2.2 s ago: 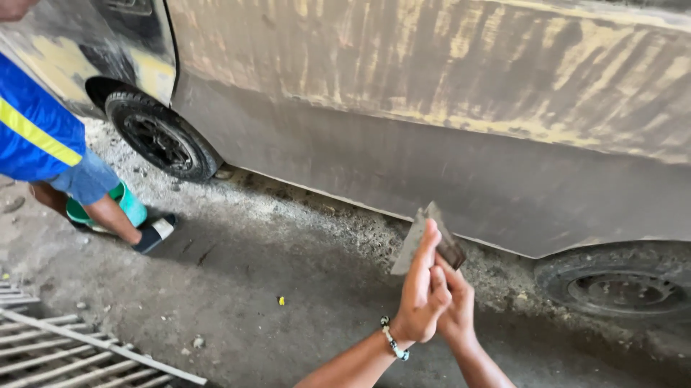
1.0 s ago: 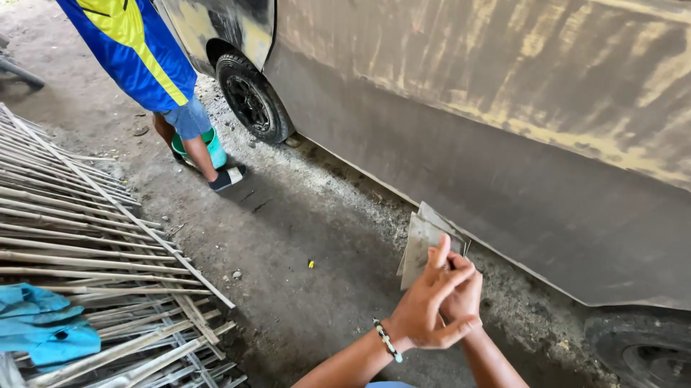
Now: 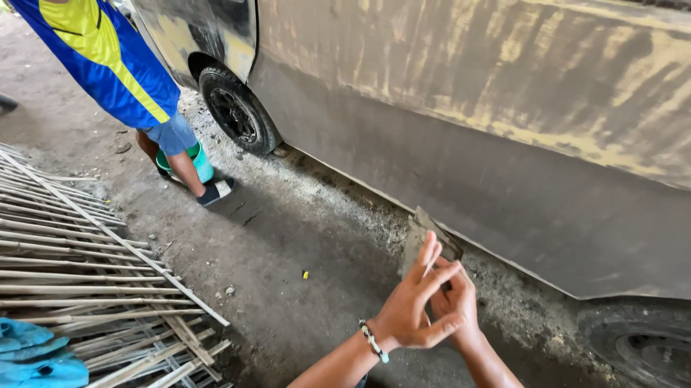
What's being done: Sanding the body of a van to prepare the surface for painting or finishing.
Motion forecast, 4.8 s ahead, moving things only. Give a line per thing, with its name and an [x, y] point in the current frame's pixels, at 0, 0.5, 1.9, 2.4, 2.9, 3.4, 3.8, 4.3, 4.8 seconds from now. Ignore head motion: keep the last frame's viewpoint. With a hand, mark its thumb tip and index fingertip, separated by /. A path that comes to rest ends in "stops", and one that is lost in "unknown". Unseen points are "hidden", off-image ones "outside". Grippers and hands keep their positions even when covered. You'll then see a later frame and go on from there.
folded dark sandpaper piece: [443, 241] [441, 233] [402, 290] [410, 286] [415, 276] [416, 272] [400, 290] [420, 304] [453, 308]
gray sandpaper sheet: [413, 244] [415, 255] [391, 270] [399, 264] [403, 261] [401, 257] [405, 256] [433, 268] [465, 285]
left hand: [462, 323]/[459, 265] [394, 258]/[394, 211] [409, 268]/[395, 233] [412, 277]/[407, 240] [412, 279]/[406, 242] [403, 277]/[406, 237] [393, 274]/[418, 248] [415, 294]/[449, 262] [440, 316]/[480, 279]
right hand: [435, 271]/[435, 259] [435, 267]/[429, 251] [405, 301]/[407, 274] [410, 292]/[415, 265] [408, 291]/[419, 262] [413, 283]/[419, 259] [400, 311]/[412, 273] [421, 324]/[440, 287] [452, 335]/[466, 300]

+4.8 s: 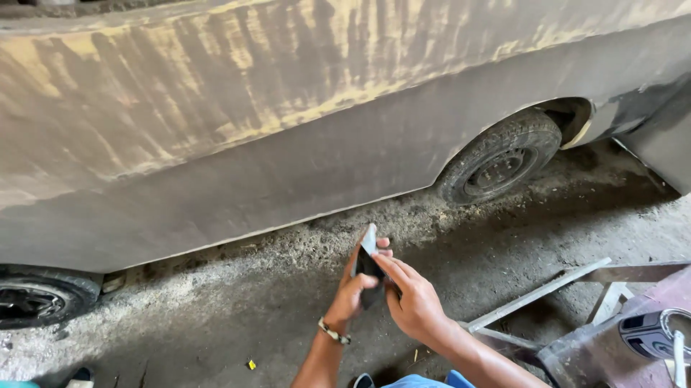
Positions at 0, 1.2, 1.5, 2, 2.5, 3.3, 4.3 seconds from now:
folded dark sandpaper piece: [374, 267] [383, 275] [386, 275] [382, 265] [374, 265] [384, 295] [431, 282]
gray sandpaper sheet: [367, 244] [368, 253] [371, 252] [370, 241] [364, 243] [373, 260] [405, 265]
left hand: [371, 281]/[371, 229] [370, 276]/[377, 233] [369, 271]/[386, 233] [377, 273]/[374, 226] [367, 282]/[366, 238] [365, 267]/[378, 248] [397, 266]/[394, 254]
right hand: [389, 286]/[376, 254] [401, 290]/[383, 255] [404, 292]/[387, 256] [395, 267]/[384, 229] [389, 279]/[375, 241] [395, 286]/[381, 262] [443, 275]/[432, 271]

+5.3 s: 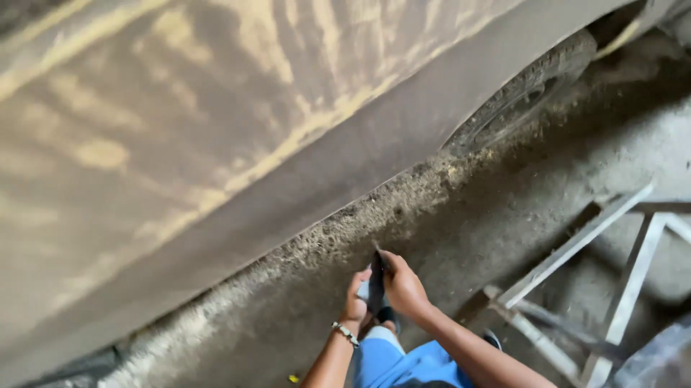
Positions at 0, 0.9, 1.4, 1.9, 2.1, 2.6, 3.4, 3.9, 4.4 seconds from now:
folded dark sandpaper piece: [378, 276] [379, 234] [381, 209] [372, 199] [377, 193] [381, 183] [373, 185] [372, 188] [368, 192]
gray sandpaper sheet: [365, 290] [351, 251] [350, 248] [349, 246] [338, 252] [325, 254] [316, 259] [314, 264] [318, 267]
left hand: [360, 264]/[379, 258] [365, 226]/[375, 224] [341, 236]/[348, 244] [347, 223]/[350, 226] [338, 229]/[341, 232] [325, 232]/[327, 236] [317, 236]/[319, 242] [314, 242]/[313, 248] [316, 242]/[316, 244]
right hand: [383, 278]/[374, 255] [393, 225]/[389, 218] [387, 208]/[388, 205] [378, 194]/[377, 191] [383, 190]/[383, 185] [374, 192]/[382, 180] [366, 196]/[378, 182] [367, 195]/[380, 184] [364, 200]/[378, 186]

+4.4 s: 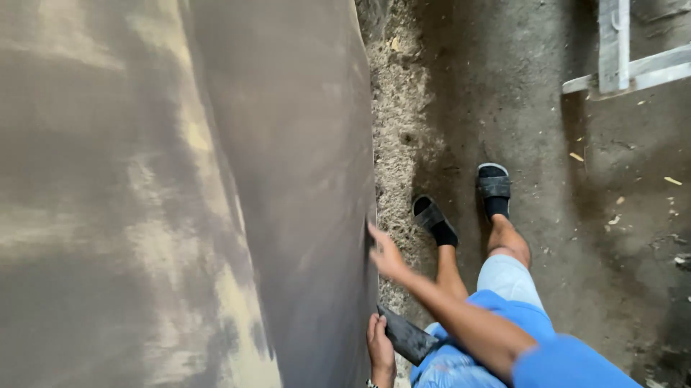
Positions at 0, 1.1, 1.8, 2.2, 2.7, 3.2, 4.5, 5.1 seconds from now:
folded dark sandpaper piece: [369, 238] [328, 170] [331, 186] [340, 98] [327, 73] [338, 88] [359, 41] [350, 8]
gray sandpaper sheet: [406, 335] hidden [376, 316] [378, 257] [372, 229] [375, 210] [376, 164] [368, 125]
left hand: [381, 318]/[382, 314] [356, 278]/[367, 274] [346, 284]/[353, 271] [351, 226]/[346, 212] [340, 199]/[332, 187] [348, 193]/[328, 181] [356, 153]/[343, 151] [343, 115]/[329, 112]
right hand: [375, 249]/[371, 222] [342, 204]/[320, 153] [345, 205]/[325, 145] [330, 145]/[329, 81] [319, 119]/[323, 57] [334, 104]/[342, 59] [363, 75]/[356, 28] [358, 51]/outside

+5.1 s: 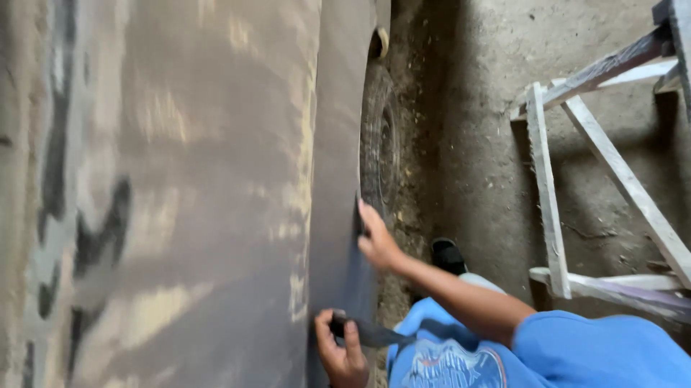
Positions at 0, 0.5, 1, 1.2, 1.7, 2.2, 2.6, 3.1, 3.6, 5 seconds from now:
folded dark sandpaper piece: [361, 218] [346, 232] [337, 178] [328, 182] [321, 161] [322, 165] [335, 130] [337, 148] [328, 106] [346, 104]
gray sandpaper sheet: [369, 332] [367, 316] [367, 318] [368, 315] [367, 328] [370, 336] [371, 332] [369, 318] [371, 315] [347, 244]
left hand: [351, 325]/[342, 316] [346, 305]/[336, 298] [347, 306]/[335, 297] [347, 309]/[334, 301] [353, 318]/[333, 315] [353, 322]/[335, 319] [356, 321]/[338, 321] [354, 313]/[338, 314] [354, 306]/[338, 306] [336, 241]/[317, 243]
right hand: [366, 245]/[361, 210] [355, 254]/[339, 208] [321, 222]/[325, 166] [320, 209]/[322, 153] [322, 169]/[329, 130] [325, 177]/[329, 144] [326, 153]/[332, 128] [334, 170]/[341, 139] [322, 131]/[330, 97] [350, 119]/[349, 95]

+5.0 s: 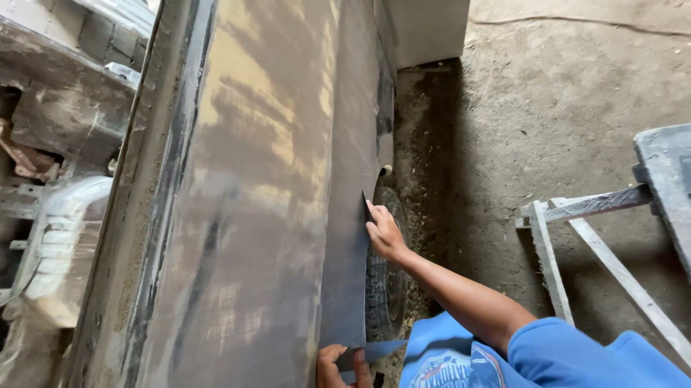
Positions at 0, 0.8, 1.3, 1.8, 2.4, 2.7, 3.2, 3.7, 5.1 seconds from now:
folded dark sandpaper piece: [366, 207] [380, 214] [377, 236] [377, 224] [376, 219] [379, 201] [364, 234] [364, 163] [361, 217]
gray sandpaper sheet: [370, 352] [384, 252] [382, 239] [376, 239] [374, 259] [382, 255] [385, 263] [380, 271] [385, 288]
left hand: [360, 348]/[342, 350] [372, 283]/[378, 260] [371, 266]/[374, 250] [369, 264]/[373, 250] [370, 270]/[374, 255] [375, 275]/[376, 259] [370, 282]/[373, 268] [364, 290]/[364, 279] [367, 300]/[371, 289]
right hand: [370, 221]/[369, 199] [384, 235]/[377, 208] [384, 242]/[376, 216] [385, 241]/[377, 216] [383, 239]/[374, 213] [377, 224]/[373, 197] [373, 234]/[359, 205] [364, 191]/[362, 157] [357, 236]/[358, 197]

